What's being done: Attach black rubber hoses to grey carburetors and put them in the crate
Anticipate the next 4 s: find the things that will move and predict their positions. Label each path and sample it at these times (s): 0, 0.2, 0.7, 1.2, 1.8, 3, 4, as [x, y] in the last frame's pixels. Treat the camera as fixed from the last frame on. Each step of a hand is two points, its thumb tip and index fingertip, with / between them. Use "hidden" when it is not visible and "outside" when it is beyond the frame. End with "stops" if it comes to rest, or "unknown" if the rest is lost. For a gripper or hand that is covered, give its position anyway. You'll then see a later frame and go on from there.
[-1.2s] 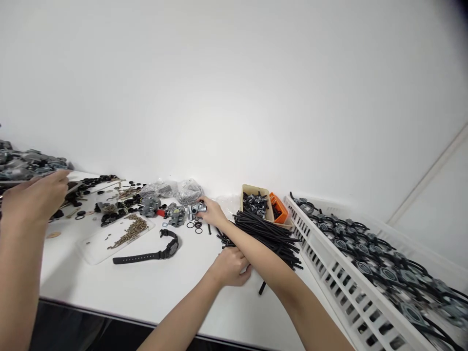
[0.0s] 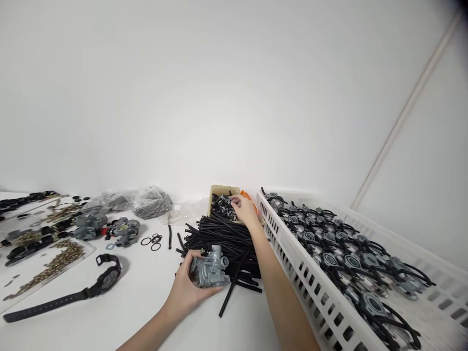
grey carburetor: [210, 269] [211, 270] [213, 272] [201, 260] [192, 253] [191, 254] [195, 257]
metal cap with curved black rubber sleeve: hidden hidden [229, 210] [228, 199] [207, 220] [205, 231] [209, 234]
left hand: [218, 285]/[202, 261] [216, 283]/[202, 265] [217, 282]/[205, 267] [210, 268]/[193, 255] [203, 259]/[178, 234] [203, 257]/[179, 234] [207, 262]/[183, 238]
right hand: [231, 203]/[227, 199] [225, 213]/[225, 210] [226, 207]/[227, 206] [228, 187]/[230, 192] [198, 226]/[205, 219] [202, 244]/[195, 234] [210, 248]/[206, 240]

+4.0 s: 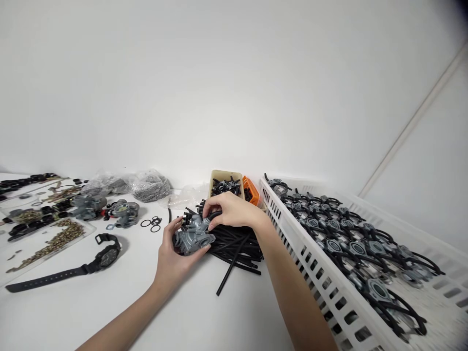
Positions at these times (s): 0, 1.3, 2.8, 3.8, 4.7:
metal cap with curved black rubber sleeve: [208, 215] [202, 210] [199, 208] [200, 209] [193, 212]
left hand: [206, 243]/[181, 219] [204, 241]/[178, 218] [199, 240]/[172, 218] stops
right hand: [209, 229]/[205, 221] [194, 220]/[195, 213] [202, 220]/[190, 220] [188, 222]/[189, 205] [180, 219]/[187, 216]

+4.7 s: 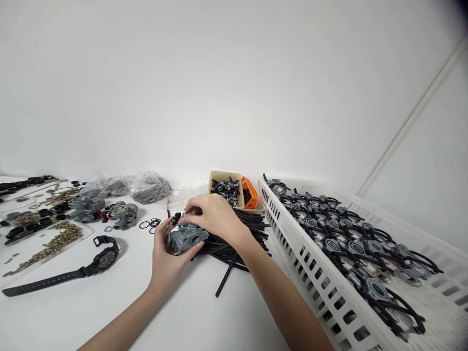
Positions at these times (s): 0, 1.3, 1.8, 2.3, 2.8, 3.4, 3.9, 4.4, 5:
grey carburetor: [185, 238] [182, 236] [179, 232] [179, 233] [179, 233] [176, 232] [176, 231] [185, 227] [180, 240]
metal cap with curved black rubber sleeve: [192, 213] [193, 205] [186, 203] [188, 204] [188, 205] [182, 204] [182, 204] [186, 200] [174, 208]
left hand: [198, 241]/[172, 219] [196, 240]/[169, 218] [191, 234]/[166, 217] [192, 235]/[166, 217] [191, 234]/[165, 216] [189, 232]/[163, 216] [189, 231]/[162, 216] [170, 225]/[171, 210] [169, 222]/[186, 223]
right hand: [179, 220]/[185, 217] [179, 219]/[180, 213] [186, 217]/[176, 209] [184, 219]/[174, 209] [179, 217]/[177, 213] [170, 212]/[174, 208] [169, 213]/[176, 206] [177, 206]/[179, 206] [198, 206]/[197, 202]

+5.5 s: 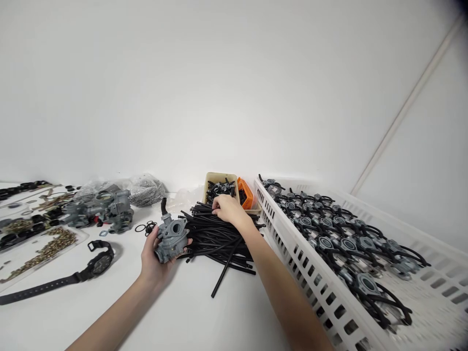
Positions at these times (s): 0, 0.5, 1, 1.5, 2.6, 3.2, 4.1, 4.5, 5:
grey carburetor: [171, 239] [171, 239] [167, 238] [157, 232] [153, 234] [152, 234] [158, 235] [160, 237] [164, 240]
metal cap with curved black rubber sleeve: [164, 208] [163, 207] [157, 207] [140, 205] [136, 207] [134, 208] [145, 204] [153, 204] [161, 206]
long black rubber hose: [215, 213] [263, 166] [237, 178] [216, 198] [200, 221] [200, 225] [170, 222] [146, 213] [131, 221]
left hand: [163, 229]/[176, 225] [161, 229]/[175, 225] [157, 227]/[169, 224] [146, 226]/[159, 220] [139, 227]/[148, 222] [139, 226]/[150, 221] [141, 224]/[159, 222] [134, 225]/[169, 224] [142, 222]/[176, 227]
right hand: [214, 212]/[213, 211] [274, 162]/[269, 154] [205, 187]/[203, 193] [179, 217]/[180, 223] [163, 232]/[171, 232] [163, 231]/[174, 232] [155, 234]/[164, 209] [160, 246]/[170, 199] [167, 256]/[167, 199]

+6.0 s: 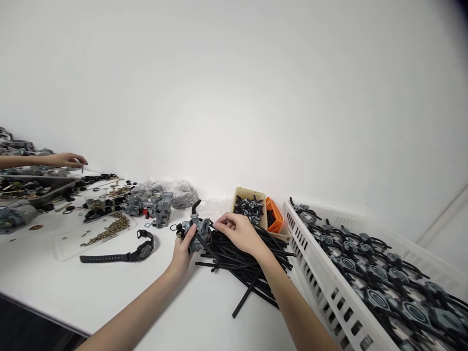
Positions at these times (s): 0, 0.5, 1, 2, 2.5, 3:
long black rubber hose: [204, 244] [202, 238] [201, 236] [204, 234] [203, 236] [199, 243]
left hand: [196, 224]/[200, 225] [196, 225]/[194, 222] [194, 225]/[195, 229] [194, 224]/[196, 219] [194, 223]/[195, 218] [197, 226]/[210, 228]
right hand: [213, 225]/[213, 227] [218, 238]/[205, 240] [213, 237]/[206, 241] [201, 237]/[209, 210] [204, 236]/[205, 209] [217, 215]/[216, 204]

